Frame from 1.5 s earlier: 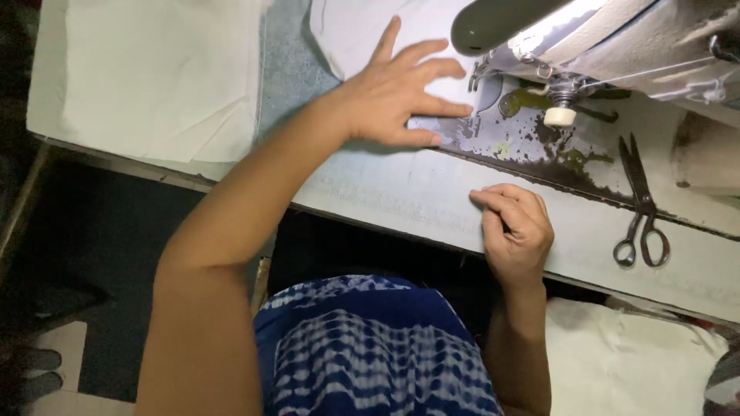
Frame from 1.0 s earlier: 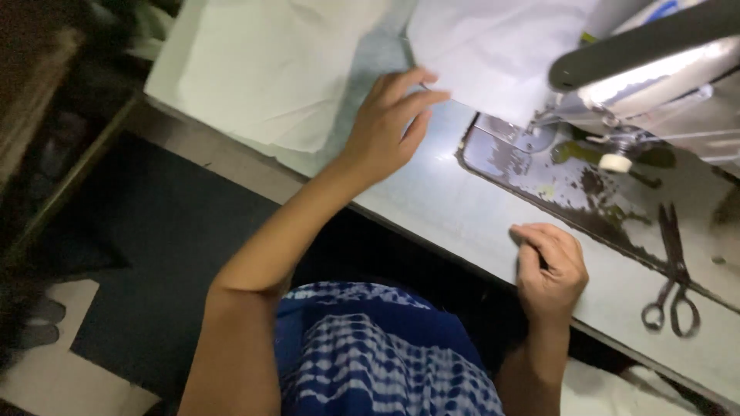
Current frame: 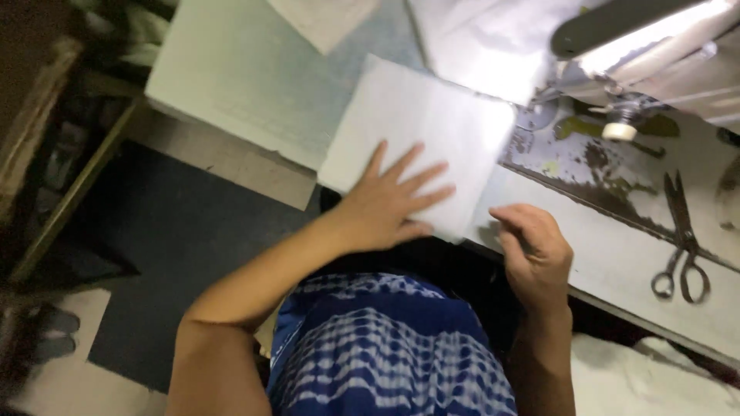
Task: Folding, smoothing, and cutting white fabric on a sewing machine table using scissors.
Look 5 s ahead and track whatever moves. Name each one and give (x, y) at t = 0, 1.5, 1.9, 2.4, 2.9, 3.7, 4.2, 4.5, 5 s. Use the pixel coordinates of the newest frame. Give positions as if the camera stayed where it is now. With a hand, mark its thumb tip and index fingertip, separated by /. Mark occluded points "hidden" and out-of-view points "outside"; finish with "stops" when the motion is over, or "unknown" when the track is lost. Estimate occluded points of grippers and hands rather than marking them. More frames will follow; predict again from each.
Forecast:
long white fabric piece with angled corners: (416, 144) (443, 152) (440, 152) (442, 151) (435, 140) (438, 149) (423, 176) (426, 186) (435, 165)
left hand: (430, 233)/(452, 192) (510, 139)/(509, 145) (520, 137)/(526, 136) (507, 156)/(532, 134) (508, 134)/(534, 116) (299, 160)/(308, 167) (334, 210)/(337, 215) (324, 211)/(325, 222) (393, 188)/(408, 191)
right hand: (504, 225)/(494, 210) (482, 201)/(511, 171) (502, 192)/(512, 175) (530, 188)/(527, 171) (568, 135)/(540, 116) (455, 276)/(458, 249) (435, 270)/(442, 269) (447, 286)/(448, 297) (441, 282)/(445, 285)

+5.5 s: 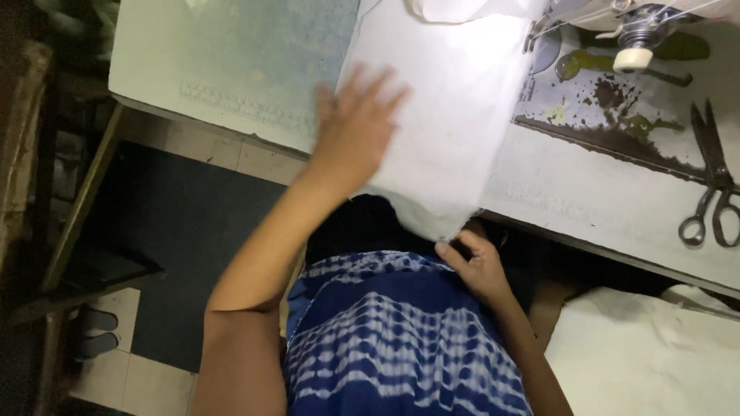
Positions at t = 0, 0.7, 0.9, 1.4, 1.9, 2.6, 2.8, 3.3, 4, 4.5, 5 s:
long white fabric piece with angled corners: (434, 116) (424, 111) (429, 95) (426, 108) (429, 112) (432, 97) (437, 64) outside outside outside outside
left hand: (392, 124)/(410, 87) (482, 147)/(511, 112) (496, 103)/(527, 72) (443, 224)/(475, 202) (451, 234)/(482, 216) (459, 198)/(480, 188) (465, 159)/(491, 163) (495, 56)/(519, 65) outside outside (489, 38)/outside
right hand: (439, 247)/(437, 237) (447, 251)/(438, 245) (451, 241)/(440, 234) (454, 234)/(444, 224) (451, 237)/(444, 232) (451, 237)/(441, 225) (436, 239)/(423, 226) (443, 234)/(429, 220) (428, 255)/(412, 241) (472, 241)/(461, 223) (708, 225)/outside

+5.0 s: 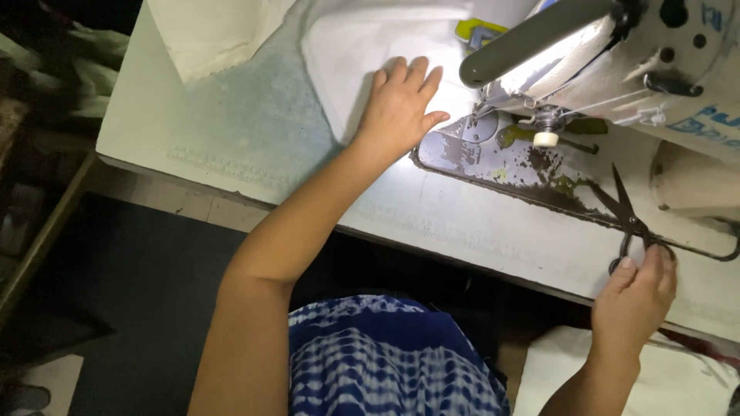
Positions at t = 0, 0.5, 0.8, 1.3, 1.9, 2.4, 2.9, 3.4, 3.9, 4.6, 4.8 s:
black metal scissors: (634, 226) (581, 289) (492, 228) (503, 224) (596, 217) (637, 217) stops
white fabric piece with angled corners: hidden (391, 22) (386, 29) (382, 38) (395, 49) (372, 145) (364, 149) (379, 175) (423, 184) (452, 190) (451, 182)
long white fabric piece with angled corners: (387, 75) (358, 121) (347, 147) (349, 256) (433, 200) stops
left hand: (447, 115)/(436, 67) (423, 140)/(411, 117) (418, 159)/(403, 126) (392, 337)/(410, 322) (304, 86)/(295, 53) (309, 223)/(320, 216) (274, 214)/(269, 189) (364, 169)/(368, 180) (418, 187)/(422, 158) (450, 177)/(465, 143) (453, 173)/(469, 139)
right hand: (632, 263)/(656, 246) (561, 321)/(568, 323) (504, 250)/(500, 271) (494, 246)/(510, 258) (511, 244)/(514, 233) (325, 214)/(334, 194) (365, 212)/(362, 198) (470, 263)/(464, 253) (552, 251)/(553, 250) (564, 240)/(563, 235) (532, 196)/(559, 191)

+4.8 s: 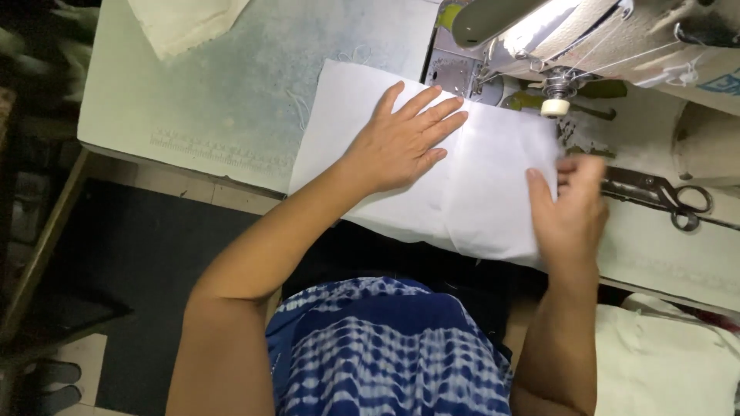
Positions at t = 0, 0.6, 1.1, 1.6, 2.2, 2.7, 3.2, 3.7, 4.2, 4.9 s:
white fabric piece with angled corners: (445, 162) (452, 149) (444, 135) (453, 119) (455, 105) (457, 71) (444, 34) (427, 71) stops
long white fabric piece with angled corners: (418, 188) (418, 188) (418, 188) (418, 188) (418, 188) (418, 188) (418, 188) (418, 188) (428, 210) (421, 215)
left hand: (448, 151)/(465, 113) (444, 117)/(464, 85) (434, 183)/(447, 165) (443, 116)/(463, 94) (427, 197)/(451, 174) (426, 134)/(455, 146) (451, 73)/(462, 85) (382, 150)/(395, 155) (378, 253)/(382, 236) (404, 260)/(410, 252)
right hand: (534, 173)/(565, 167) (548, 146)/(530, 122) (466, 206)/(462, 182) (493, 138)/(484, 114) (472, 174)/(466, 149) (498, 110)/(488, 89) (588, 78)/(557, 66) (516, 233)/(487, 225) outside (408, 265)/(408, 244)

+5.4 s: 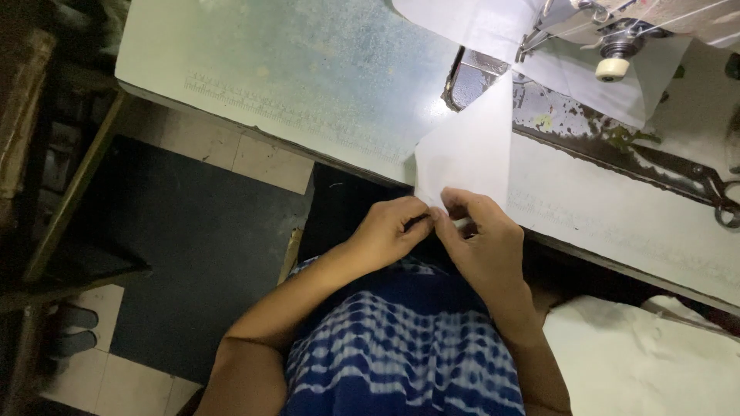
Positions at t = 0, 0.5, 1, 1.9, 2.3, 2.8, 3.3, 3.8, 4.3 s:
long white fabric piece with angled corners: (468, 156) (475, 158) (495, 139) (489, 126) (490, 121) (497, 107) (500, 97) (494, 85) (503, 66)
left hand: (429, 223)/(432, 218) (387, 153)/(390, 133) (384, 59)/(386, 19) (484, 109)/(509, 85) (454, 83)/(493, 68) (436, 214)/(429, 206) (481, 113)/(502, 104) (511, 10)/outside (481, 125)/(503, 116)
right hand: (433, 211)/(446, 198) (549, 194)/(545, 187) (639, 158)/(624, 125) (510, 126)/(514, 94) (532, 103)/(527, 78) (489, 168)/(485, 152) (508, 172)/(492, 164) (534, 87)/(523, 75) (486, 179)/(488, 161)

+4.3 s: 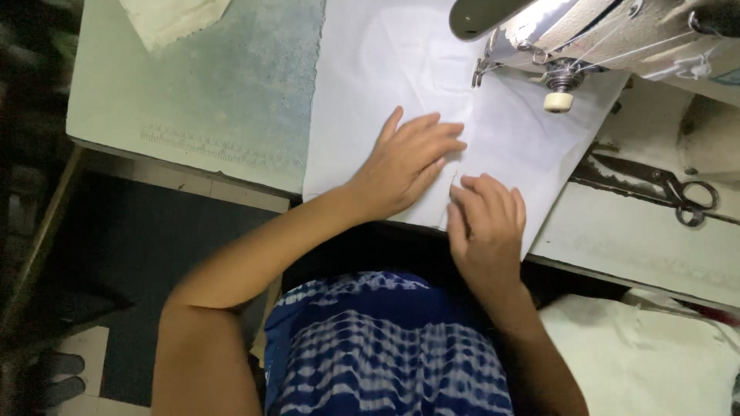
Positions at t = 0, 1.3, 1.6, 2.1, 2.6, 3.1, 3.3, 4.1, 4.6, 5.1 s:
black metal scissors: (661, 187) (661, 187) (661, 187) (645, 198) (615, 268) (457, 181) (453, 158) (501, 249) (443, 184) (452, 231)
white fabric piece with angled corners: hidden hidden hidden hidden hidden hidden hidden (340, 75) (354, 58) (339, 93)
long white fabric piece with angled corners: (451, 116) (445, 43) (447, 23) (433, 23) (424, 32) (388, 46) (374, 63) (343, 226) (341, 220) (325, 248)
left hand: (441, 161)/(462, 149) (459, 12)/outside outside outside (457, 14)/outside (346, 12)/(342, 31) (332, 39)/(336, 56) (302, 224)/(297, 232) (357, 195)/(355, 128) (341, 217)/(353, 213)
right hand: (453, 210)/(453, 193) (521, 89)/(501, 80) (618, 130)/(599, 143) (656, 245)/(661, 229) (592, 296)/(589, 299) (488, 193)/(467, 225) (478, 168)/(450, 200) (508, 278)/(524, 289) (454, 215)/(497, 205) (497, 258)/(509, 268)

